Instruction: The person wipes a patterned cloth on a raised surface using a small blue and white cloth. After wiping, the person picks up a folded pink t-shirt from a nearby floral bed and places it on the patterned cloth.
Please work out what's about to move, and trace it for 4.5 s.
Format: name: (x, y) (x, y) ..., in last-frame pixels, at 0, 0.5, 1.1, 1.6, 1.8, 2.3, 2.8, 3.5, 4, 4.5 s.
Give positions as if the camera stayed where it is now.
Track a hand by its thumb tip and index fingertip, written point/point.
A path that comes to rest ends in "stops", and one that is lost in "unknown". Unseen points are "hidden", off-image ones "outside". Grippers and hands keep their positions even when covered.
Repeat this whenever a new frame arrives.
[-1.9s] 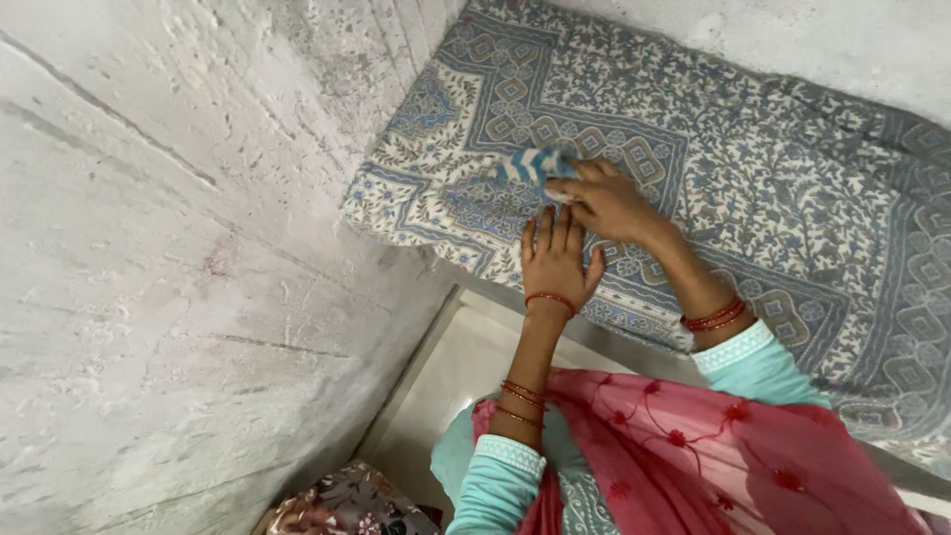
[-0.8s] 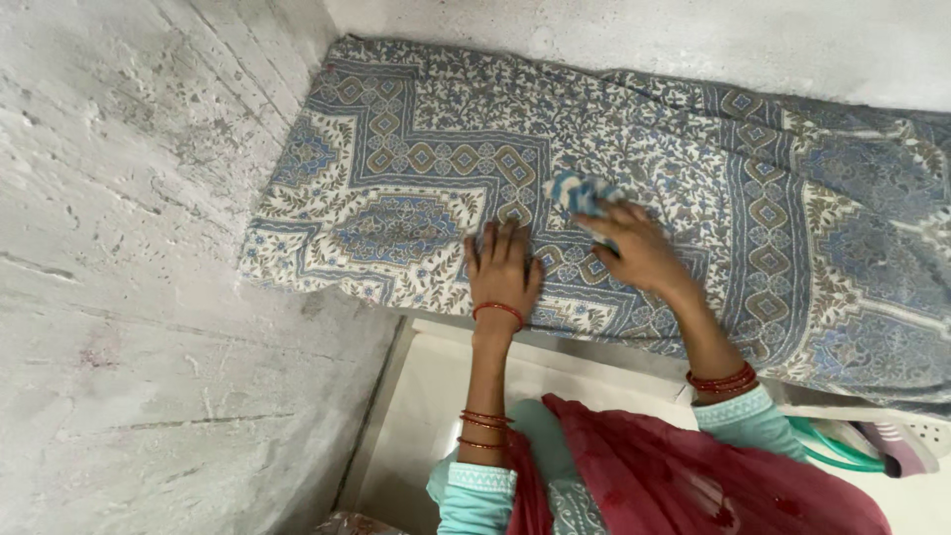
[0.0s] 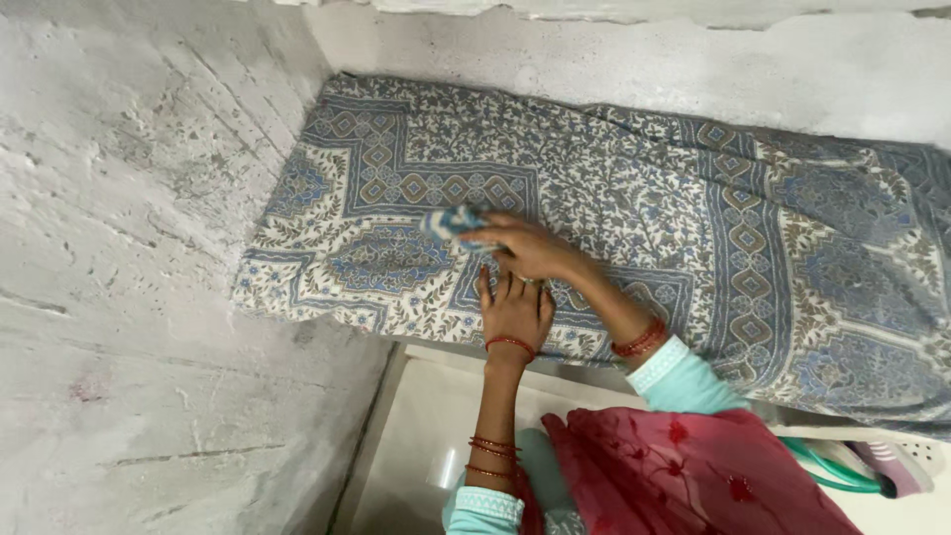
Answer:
small blue and white zigzag cloth: (456, 224) (627, 189) (646, 284) (782, 310) (746, 284) (778, 230) (821, 255) (553, 252) (548, 259) (480, 234)
left hand: (543, 292)/(533, 268) (541, 292)/(538, 261) (548, 293)/(546, 262) (596, 296)/(588, 272) (725, 322)/(720, 292) (742, 330)/(737, 302) (726, 323)/(719, 312) (583, 318)/(570, 293) (574, 320)/(565, 299) (483, 321)/(468, 299)
right hand: (494, 255)/(468, 239) (653, 235)/(625, 211) (685, 324)/(653, 299) (828, 341)/(795, 320) (773, 345)/(758, 314) (785, 275)/(769, 249) (810, 303)/(795, 270) (594, 282)/(564, 265) (582, 283)/(561, 260) (514, 263)/(486, 242)

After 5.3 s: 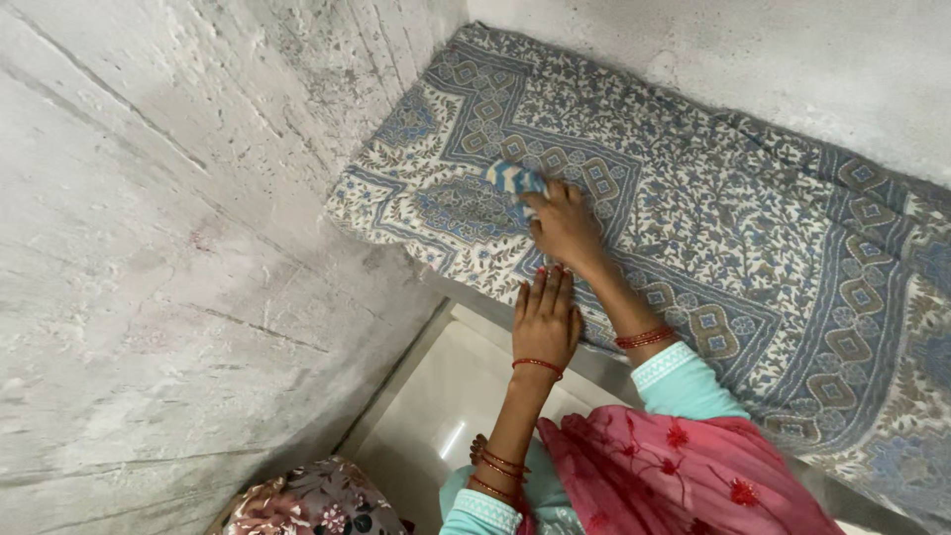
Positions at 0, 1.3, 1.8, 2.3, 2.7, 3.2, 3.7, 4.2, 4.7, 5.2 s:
small blue and white zigzag cloth: (517, 181) (623, 275) (665, 276) (621, 219) (582, 268) (618, 296) (599, 227) (487, 153) (471, 215) (517, 245)
left hand: (573, 307)/(564, 275) (599, 325)/(585, 301) (605, 298)/(597, 293) (608, 307)/(596, 296) (587, 343)/(590, 323) (589, 339)/(591, 322) (572, 316)/(570, 301) (527, 297)/(517, 259) (524, 305)/(518, 270) (534, 327)/(524, 280)
right hand: (534, 221)/(521, 194) (653, 313)/(637, 286) (665, 299)/(664, 273) (644, 262)/(630, 228) (615, 308)/(594, 282) (643, 324)/(627, 297) (616, 259)/(601, 230) (508, 199)/(492, 176) (495, 235)/(473, 217) (549, 280)/(529, 254)

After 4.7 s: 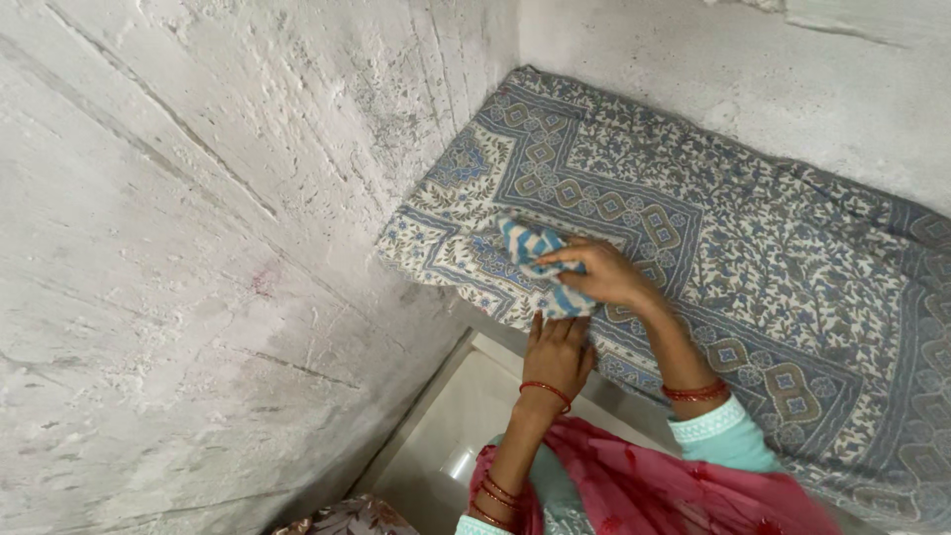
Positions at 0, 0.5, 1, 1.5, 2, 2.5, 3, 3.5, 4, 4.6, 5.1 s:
small blue and white zigzag cloth: (544, 257) (598, 300) (631, 422) outside outside outside outside outside stops
left hand: (590, 348)/(584, 312) (605, 373)/(597, 325) (625, 447)/(602, 406) outside/(507, 504) outside outside outside outside outside outside outside
right hand: (562, 276)/(541, 257) (624, 327)/(604, 300) (639, 404)/(608, 382) (571, 516)/(548, 462) outside outside outside outside outside outside outside

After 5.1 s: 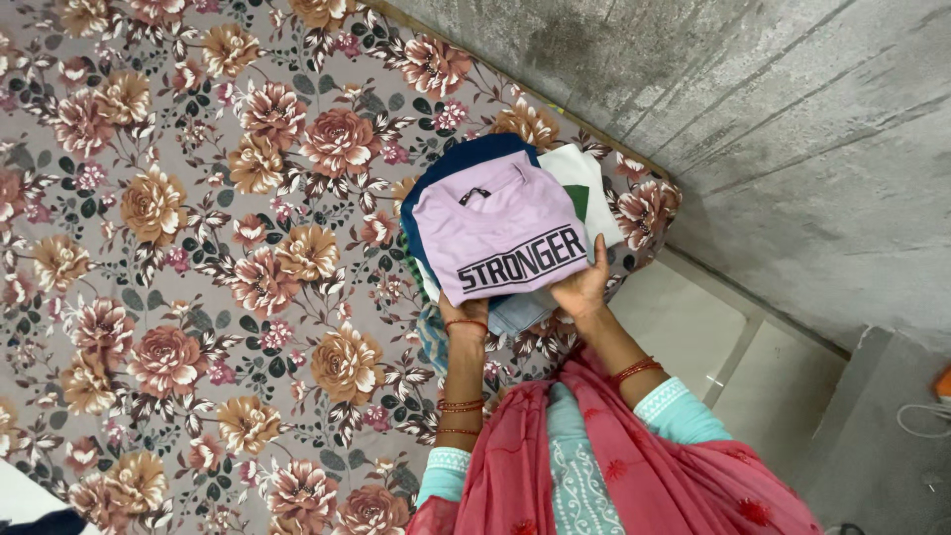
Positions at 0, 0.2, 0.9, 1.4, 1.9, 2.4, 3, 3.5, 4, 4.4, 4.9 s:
folded pink STRONGER t-shirt: (499, 229) (503, 247) (509, 256) (530, 253) (573, 239) (623, 231) (701, 250) (854, 317) outside outside outside
right hand: (598, 235)/(558, 226) (588, 234)/(556, 226) (593, 227)/(558, 216) (608, 216)/(566, 201) (651, 205)/(614, 186) (725, 229)/(687, 198) (806, 272)/(778, 232) outside outside outside outside

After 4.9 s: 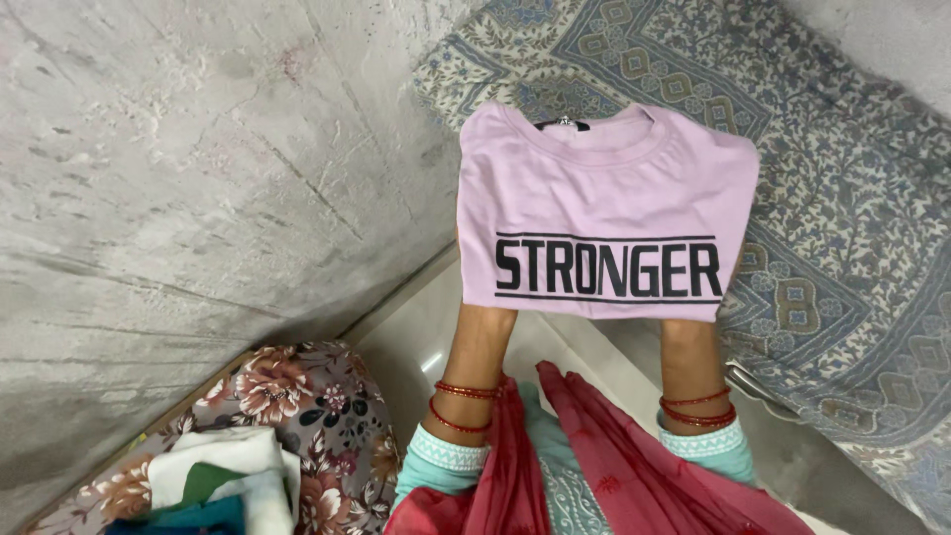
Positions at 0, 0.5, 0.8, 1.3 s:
folded pink STRONGER t-shirt: (605, 213) (637, 101) (665, 25) (622, 39)
right hand: (733, 197)/(685, 169) (773, 94)/(730, 65) (794, 32)/(758, 3) (731, 37)/(701, 12)

